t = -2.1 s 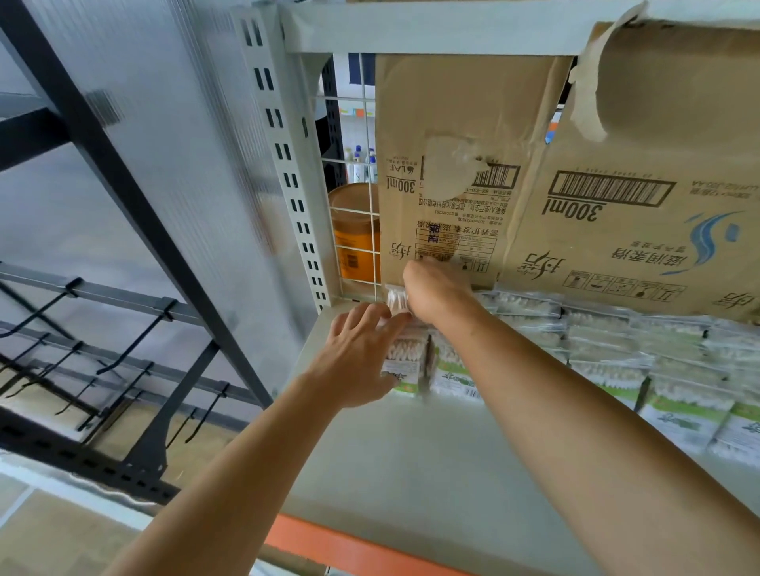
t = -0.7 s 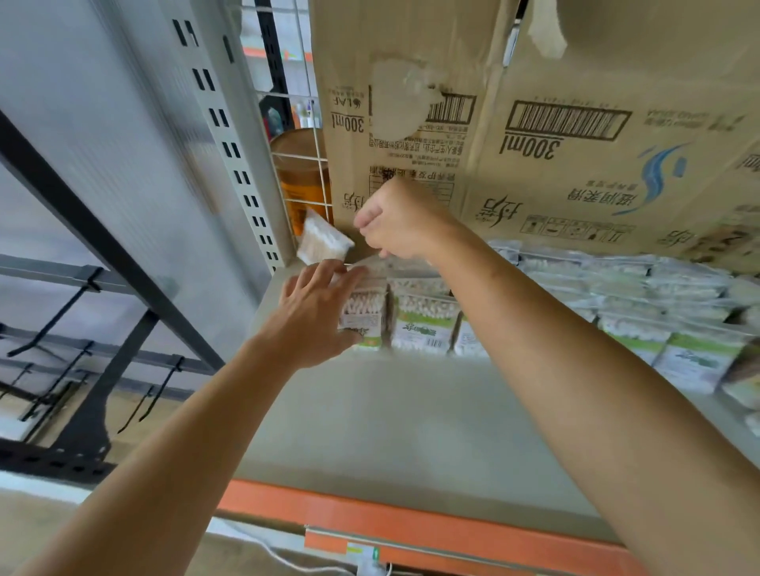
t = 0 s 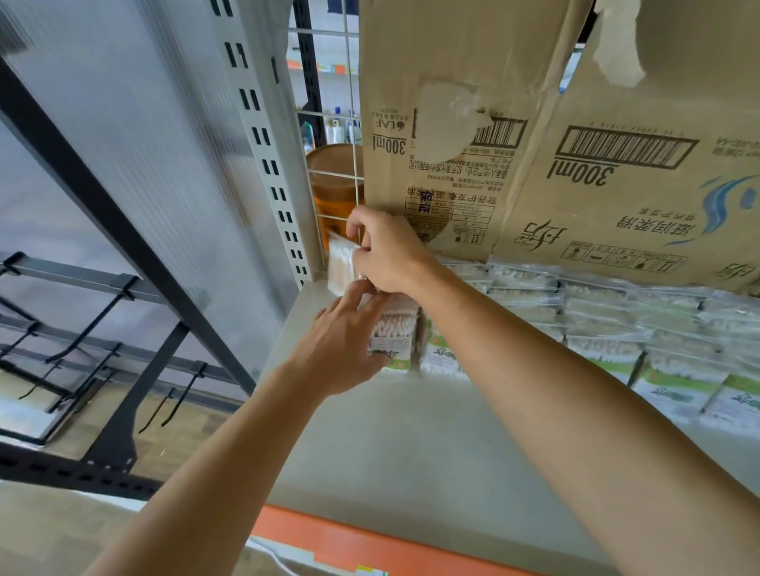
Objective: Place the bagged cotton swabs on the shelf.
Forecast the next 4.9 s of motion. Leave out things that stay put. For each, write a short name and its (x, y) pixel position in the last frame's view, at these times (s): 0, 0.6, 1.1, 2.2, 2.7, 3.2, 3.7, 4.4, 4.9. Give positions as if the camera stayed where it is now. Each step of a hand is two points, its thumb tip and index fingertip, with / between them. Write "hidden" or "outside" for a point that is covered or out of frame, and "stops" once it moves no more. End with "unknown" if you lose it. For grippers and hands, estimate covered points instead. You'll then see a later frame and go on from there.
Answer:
bag of cotton swabs: (342, 264) (367, 211) (375, 246) (384, 266) (400, 260) stops
left hand: (392, 355)/(395, 283) (391, 355)/(393, 283) (389, 355)/(393, 284) (395, 354)/(393, 281) (397, 339)/(376, 246) (411, 346)/(387, 297) (426, 330)/(410, 283) (366, 235)/(409, 254) (355, 234)/(394, 253)
right hand: (364, 251)/(346, 241) (393, 217)/(367, 207) (386, 242)/(370, 248) (419, 249)/(407, 257) (491, 284)/(487, 263) (464, 380)/(462, 347) (494, 398)/(490, 361) (515, 411)/(511, 379) (496, 408)/(489, 376)

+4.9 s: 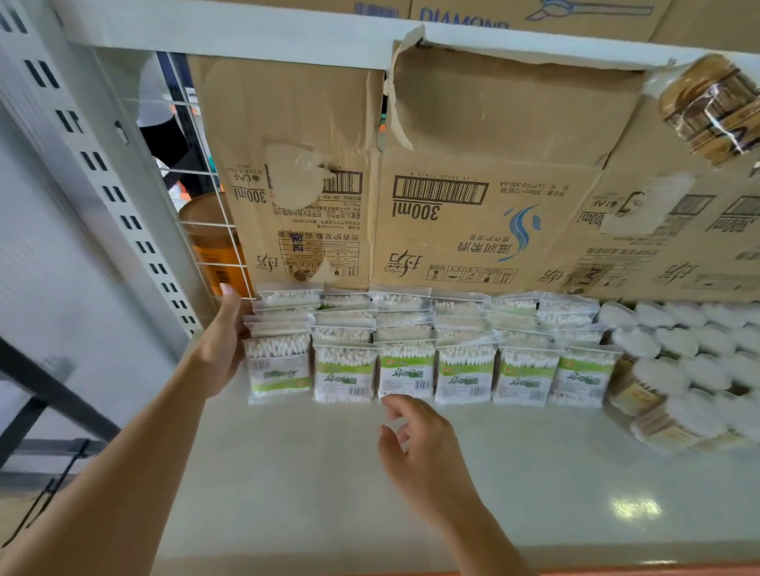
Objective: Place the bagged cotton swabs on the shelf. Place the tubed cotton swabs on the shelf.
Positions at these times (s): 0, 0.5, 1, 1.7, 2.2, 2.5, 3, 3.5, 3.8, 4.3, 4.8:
left hand: (232, 279)/(281, 292) (393, 419)/(391, 416) (504, 416)/(500, 390) (553, 426)/(543, 392) (607, 447)/(584, 404) (689, 459)/(633, 395) outside/(723, 398) outside/(725, 405) outside/(734, 402) outside/(748, 409) outside/(740, 411)
right hand: (379, 425)/(373, 395) (427, 418)/(418, 385) (525, 423)/(529, 380) (637, 406)/(631, 374) (728, 464)/(729, 421) (759, 450)/outside outside outside outside outside outside

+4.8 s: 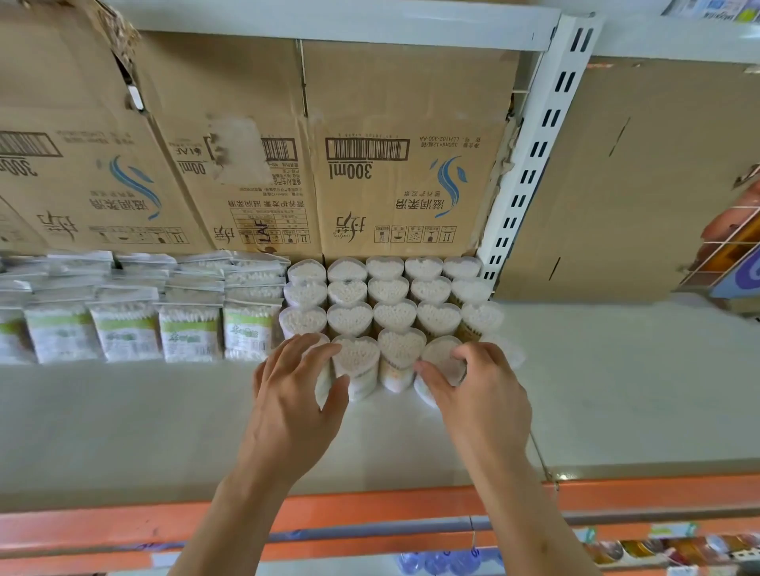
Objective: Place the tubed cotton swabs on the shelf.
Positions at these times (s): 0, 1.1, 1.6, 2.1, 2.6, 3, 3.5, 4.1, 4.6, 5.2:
heart-shaped cotton swab tube: (439, 366) (441, 356) (459, 355) (459, 355) (459, 355) (459, 355) (459, 355) (459, 355) hidden hidden
left hand: (342, 378)/(336, 350) (366, 376)/(358, 334) (448, 378)/(451, 333) (452, 373)/(450, 342) (459, 363)/(457, 329) (447, 377)/(445, 335) (380, 342)/(362, 316) (291, 324)/(275, 302) (299, 264)/(301, 261) (309, 273)/(313, 260)
right hand: (417, 363)/(454, 359) (437, 379)/(441, 350) (487, 356)/(510, 331) (494, 370)/(504, 325) (495, 365)/(512, 323) (491, 364)/(502, 322) (496, 364)/(520, 307) (379, 313)/(383, 281) (354, 262)/(359, 262) (353, 268)/(344, 260)

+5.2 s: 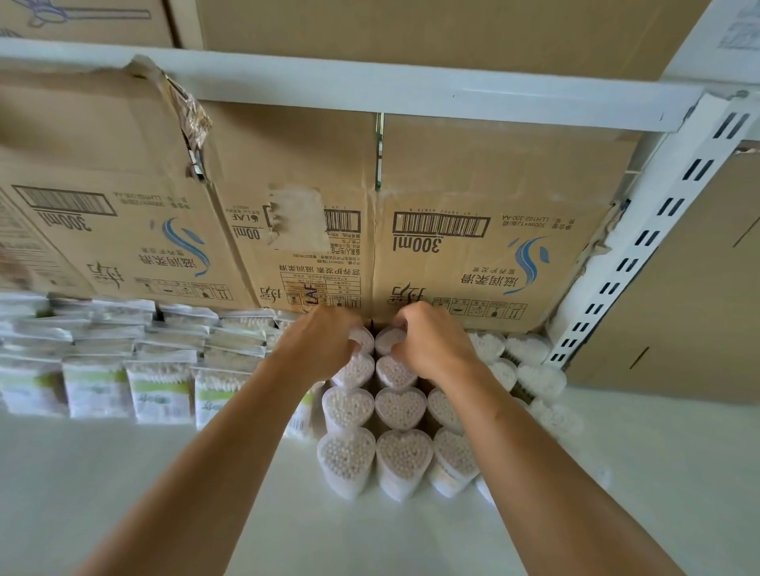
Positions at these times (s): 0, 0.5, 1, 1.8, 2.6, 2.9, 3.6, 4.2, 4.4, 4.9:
heart-shaped cotton swab tube: (391, 341) (392, 326) (394, 307) (405, 320) (401, 338) (395, 340) (397, 341) hidden hidden hidden
left hand: (357, 343)/(361, 325) (378, 337)/(376, 312) (379, 297)/(386, 270) (390, 311)/(397, 284) (383, 327)/(392, 331) (374, 335)/(377, 334) (390, 354)/(401, 349) (342, 335)/(334, 331) stops
right hand: (406, 342)/(395, 330) (392, 331)/(396, 312) (408, 295)/(411, 261) (413, 308)/(416, 289) (404, 332)/(404, 326) (406, 329)/(404, 322) (415, 342)/(402, 327) (364, 325)/(358, 318) (365, 331)/(358, 324) (356, 333)/(352, 321)

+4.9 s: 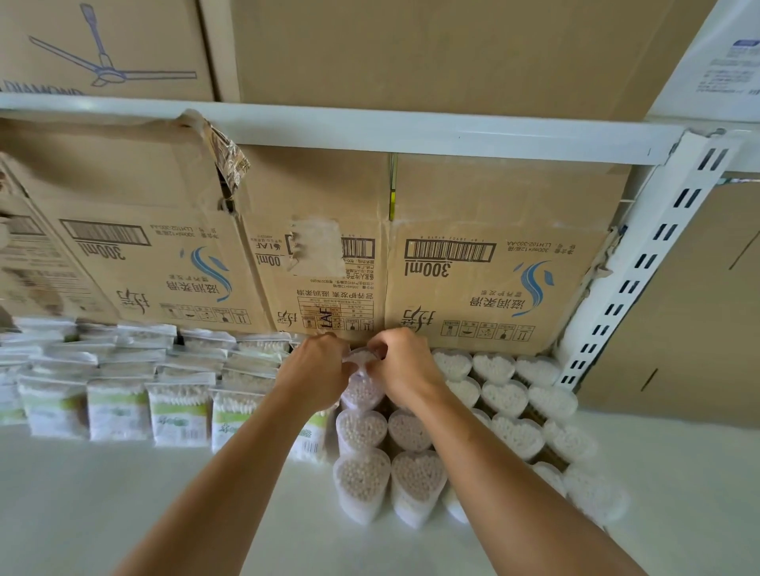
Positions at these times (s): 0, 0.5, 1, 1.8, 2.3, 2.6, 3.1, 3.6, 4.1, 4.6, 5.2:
heart-shaped cotton swab tube: (361, 359) (361, 349) (365, 327) (370, 331) (366, 335) (362, 337) (369, 327) (358, 326) (361, 333) (360, 336) (364, 345)
left hand: (357, 358)/(350, 355) (350, 350)/(351, 342) (342, 306)/(350, 294) (358, 319)/(363, 308) (350, 324)/(352, 313) (349, 317)/(351, 310) (358, 331)/(354, 325) (335, 329)/(337, 310) (337, 313)/(338, 301) (349, 325)/(347, 318) (359, 335)/(349, 328)
right hand: (369, 355)/(365, 344) (361, 343)/(363, 341) (382, 310)/(383, 289) (371, 317)/(382, 305) (370, 322)/(375, 314) (370, 321)/(375, 311) (396, 317)/(390, 305) (392, 341)/(384, 322) (372, 328)/(371, 323) (379, 318)/(371, 319) (384, 329)/(379, 325)

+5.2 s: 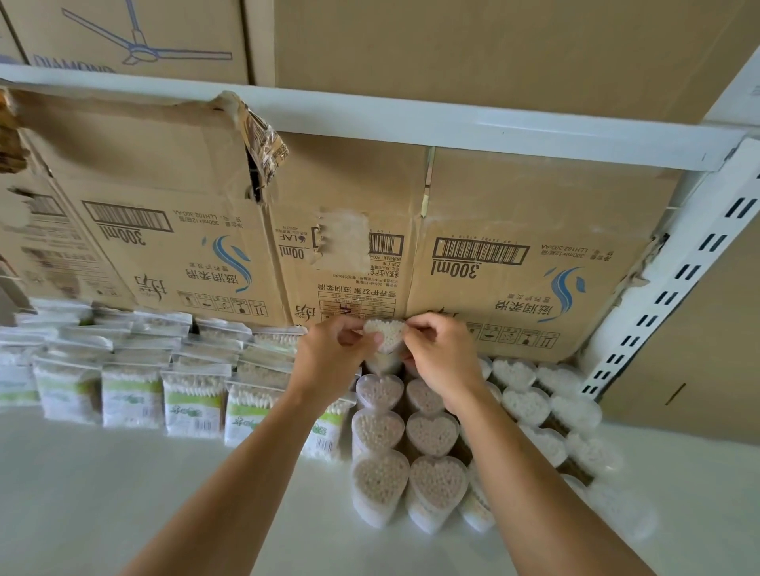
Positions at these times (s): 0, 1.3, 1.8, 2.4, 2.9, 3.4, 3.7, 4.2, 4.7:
heart-shaped cotton swab tube: (423, 395) (423, 395) (423, 395) (422, 392) (428, 382) (439, 348) (436, 361) (433, 372) (425, 397)
left hand: (379, 333)/(369, 325) (398, 398)/(398, 371) (373, 439)/(375, 409) (364, 442)/(369, 413) (361, 434)/(364, 406) (422, 363)/(415, 343) (427, 360)/(409, 326) (422, 376)/(434, 341) (412, 404)/(411, 380)
right hand: (405, 328)/(399, 324) (443, 398)/(445, 394) (444, 419)/(437, 382) (415, 401)/(430, 418) (427, 367)/(437, 357) (479, 350)/(465, 357) (460, 367)/(449, 355) (446, 360)/(443, 359) (452, 396)/(441, 387)

